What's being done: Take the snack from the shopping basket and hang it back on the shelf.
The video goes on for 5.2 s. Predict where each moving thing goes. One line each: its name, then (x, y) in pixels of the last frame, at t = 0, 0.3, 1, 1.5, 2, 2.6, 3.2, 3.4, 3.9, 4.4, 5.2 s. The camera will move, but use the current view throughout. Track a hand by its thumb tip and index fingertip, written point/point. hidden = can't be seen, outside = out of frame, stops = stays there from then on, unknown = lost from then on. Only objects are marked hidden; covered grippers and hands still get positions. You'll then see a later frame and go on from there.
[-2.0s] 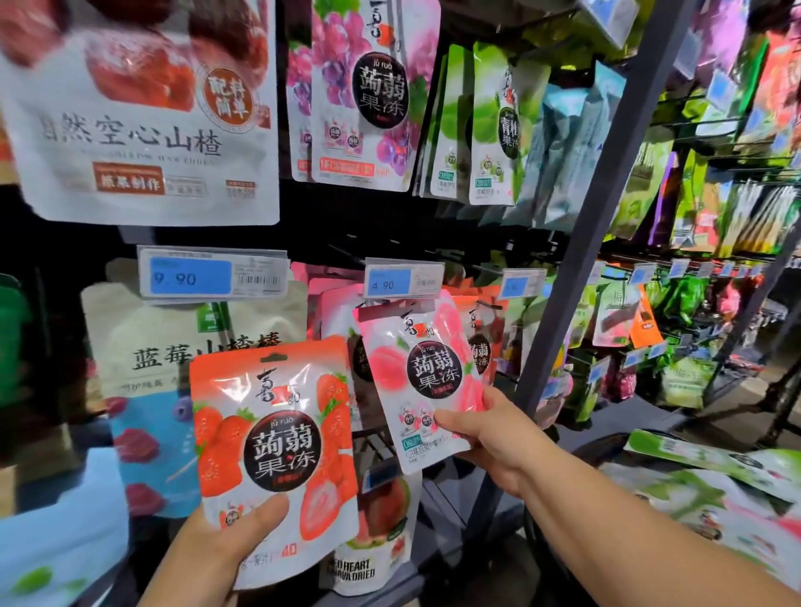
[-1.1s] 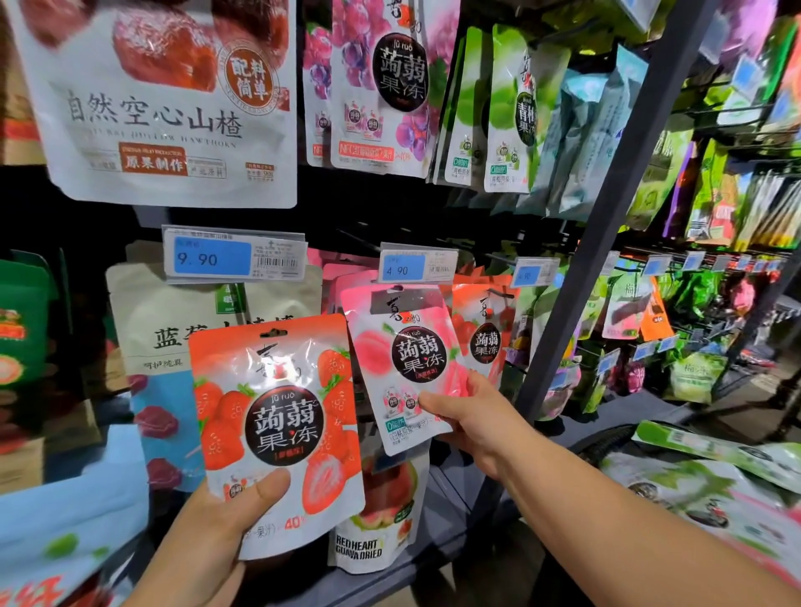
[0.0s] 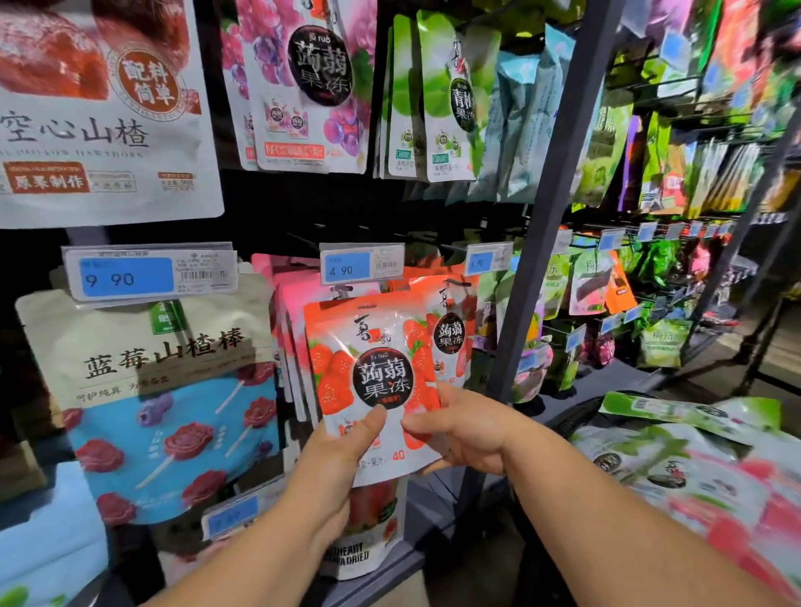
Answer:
red strawberry jelly pouch: (374, 384) (441, 356) (473, 342) (461, 334) (447, 335) (456, 336) (465, 342) stops
left hand: (385, 416)/(386, 394) (438, 372)/(443, 369) (467, 375)/(461, 358) (465, 371)/(457, 355) (452, 372)/(443, 365) (467, 403)/(470, 407) (698, 525)/(674, 504) (729, 562)/(705, 510) (733, 589)/(748, 537) (731, 590)/(746, 542) outside/(779, 531)
right hand: (398, 423)/(383, 408) (452, 390)/(443, 380) (479, 370)/(476, 368) (476, 353)/(497, 355) (458, 368)/(470, 353) (484, 363)/(471, 367) (778, 499)/(775, 499) outside outside outside outside

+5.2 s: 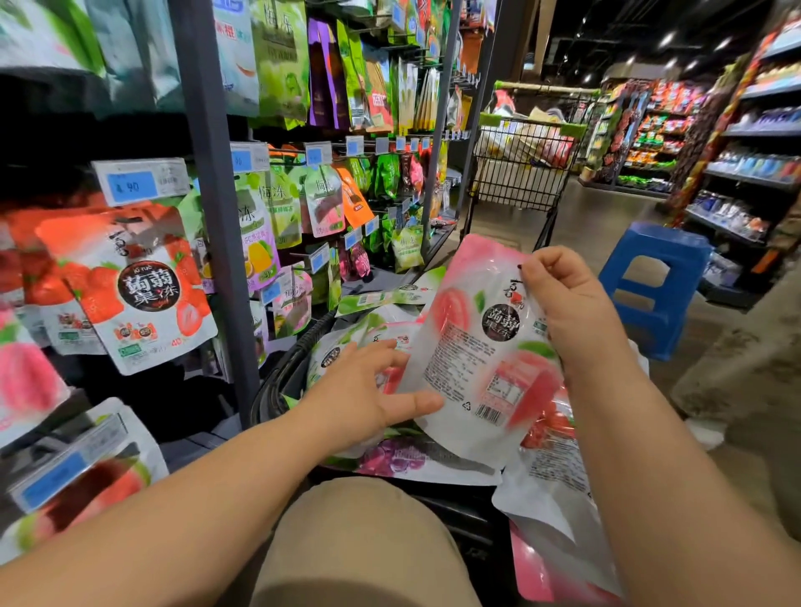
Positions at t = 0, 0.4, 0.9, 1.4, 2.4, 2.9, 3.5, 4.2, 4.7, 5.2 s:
pink peach jelly pouch: (482, 350) (478, 336) (461, 318) (396, 295) (373, 243) (429, 303) (440, 368) (458, 375) (465, 372) (478, 362)
red strawberry jelly pouch: (551, 457) (551, 457) (551, 457) (551, 457) (551, 457) (551, 457) (551, 457) (617, 472) (587, 421) (602, 395)
left hand: (458, 404)/(424, 357) (458, 376)/(427, 343) (406, 333)/(420, 332) (365, 313)/(377, 316) (404, 294)/(424, 288) (410, 338)/(440, 331) (426, 386)/(433, 360) (431, 392)/(438, 359) (447, 399)/(440, 362) (461, 410)/(449, 373)
right hand: (520, 262)/(526, 270) (497, 252)/(504, 262) (521, 229)/(491, 236) (435, 280)/(411, 283) (380, 271)/(393, 245) (435, 300)/(483, 262) (572, 424)/(567, 415) (531, 493)/(526, 473) (586, 469)/(567, 436) (649, 420)/(623, 385)

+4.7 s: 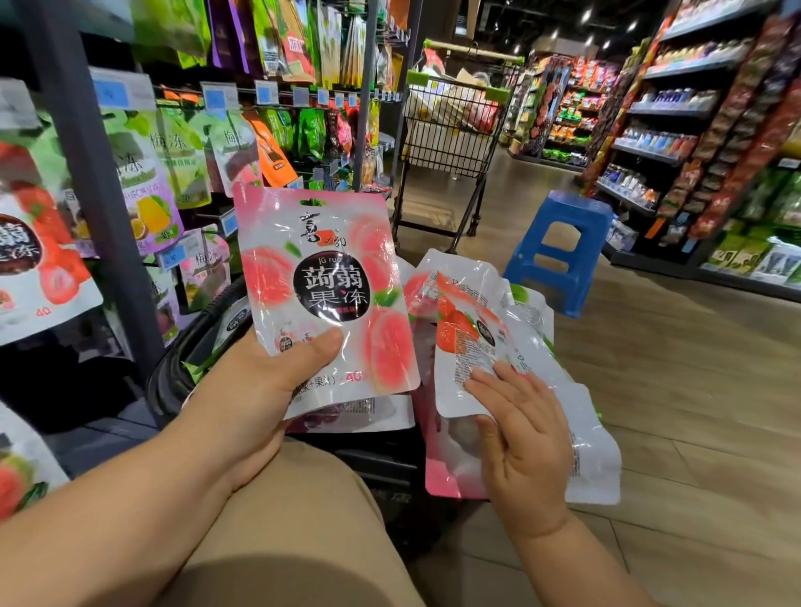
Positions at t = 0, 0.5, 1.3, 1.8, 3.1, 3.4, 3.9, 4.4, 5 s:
pink peach jelly pouch: (328, 295) (341, 303) (352, 306) (357, 308) (345, 302) (284, 288) outside outside outside
red strawberry jelly pouch: (482, 357) (496, 329) (542, 317) (519, 319) (498, 283) (413, 256) (152, 243) (1, 298) (20, 238)
left hand: (349, 347)/(347, 313) (365, 358)/(358, 324) (359, 354)/(366, 333) (379, 365)/(371, 326) (355, 344)/(364, 322) (314, 318)/(317, 293) (153, 278)/(140, 262) outside outside
right hand: (486, 404)/(472, 377) (540, 355)/(520, 325) (529, 380)/(561, 345) (567, 318)/(545, 318) (538, 304)/(541, 295) (470, 275)/(470, 258) (229, 280)/(294, 237) (43, 352)/(113, 279) (90, 248)/(94, 246)

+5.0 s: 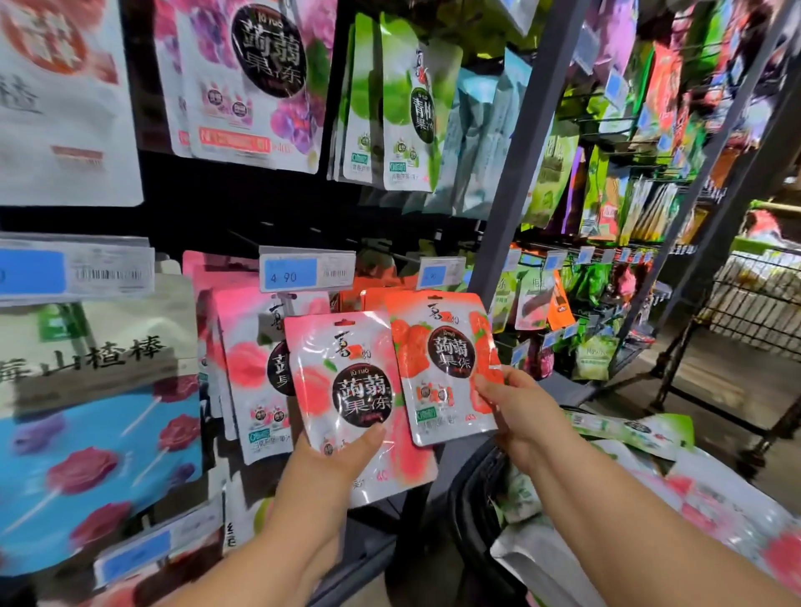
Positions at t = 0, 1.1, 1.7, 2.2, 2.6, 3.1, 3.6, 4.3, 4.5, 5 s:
pink peach jelly pouch: (359, 403) (291, 420) (302, 397) (296, 383) (297, 381) (294, 381) (284, 372) (278, 362) (274, 354) (271, 358)
red strawberry jelly pouch: (444, 365) (415, 354) stops
left hand: (404, 417)/(364, 398) (319, 452)/(304, 422) (320, 425)/(300, 399) (294, 386)/(284, 375) (291, 392)/(286, 382) (288, 385)/(282, 379) (282, 398)/(231, 378) (276, 384)/(215, 371) (273, 374)/(212, 365) (272, 398)/(216, 402)
right hand: (469, 379)/(476, 380) (429, 355)/(458, 350) (328, 383)/(328, 387) (321, 368)/(316, 365) (326, 369)/(319, 362) (328, 366)/(320, 361) (316, 362)/(323, 380) (295, 373)/(315, 366) (301, 364)/(307, 366) (346, 358)/(350, 361)

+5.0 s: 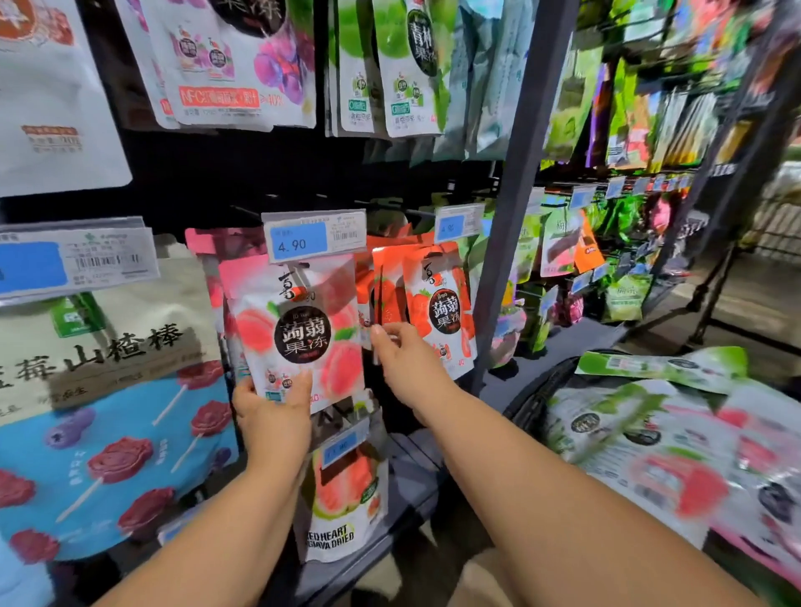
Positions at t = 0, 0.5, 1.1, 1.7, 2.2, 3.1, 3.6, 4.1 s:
green plum jelly pouch: (588, 419) (588, 419) (605, 427) (620, 355) (570, 379) (562, 395) stops
green plum jelly pouch: (663, 367) (663, 367) (663, 367) (663, 367) (663, 367) (645, 370) (643, 362) (648, 346)
left hand: (303, 371)/(250, 379) (528, 431)/(515, 438) (625, 460)/(579, 440) (613, 401)/(577, 377) (605, 438)/(582, 397) (628, 426)/(583, 417) unknown
right hand: (371, 324)/(376, 327) (581, 362)/(567, 369) (632, 411)/(637, 408) (674, 285)/(672, 286) (700, 271)/(685, 301) (727, 361)/(735, 336) (715, 333)/(702, 333) (683, 341)/(684, 328)

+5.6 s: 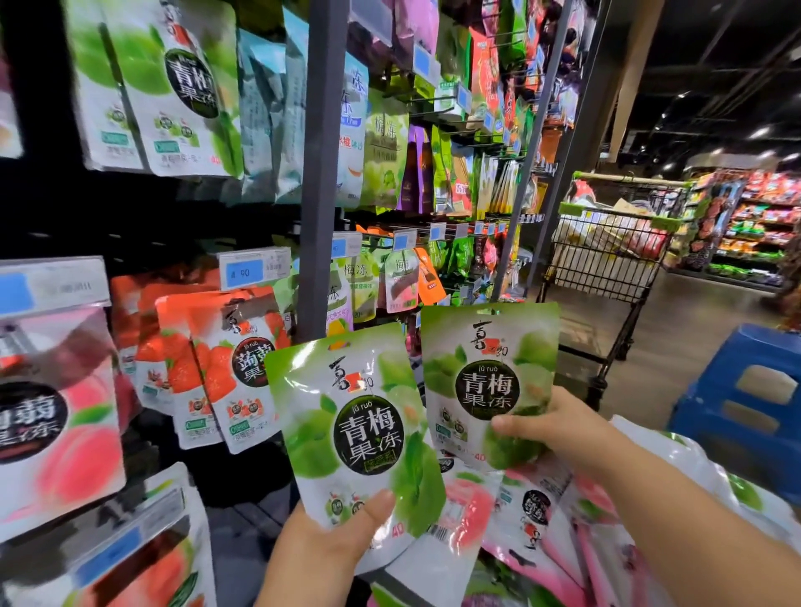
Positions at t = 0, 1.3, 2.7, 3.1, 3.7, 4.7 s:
green plum jelly pouch: (358, 444) (49, 369) hidden hidden outside (162, 75)
green plum jelly pouch: (488, 382) (227, 312) (223, 55) (211, 53) (185, 72) (185, 72)
left hand: (397, 504)/(380, 466) (191, 412)/(172, 382) unknown
right hand: (487, 426)/(486, 405) (255, 346)/(291, 277) (235, 110)/(267, 89) (224, 96)/(262, 86) (213, 112)/(263, 107) (175, 113)/(186, 123)

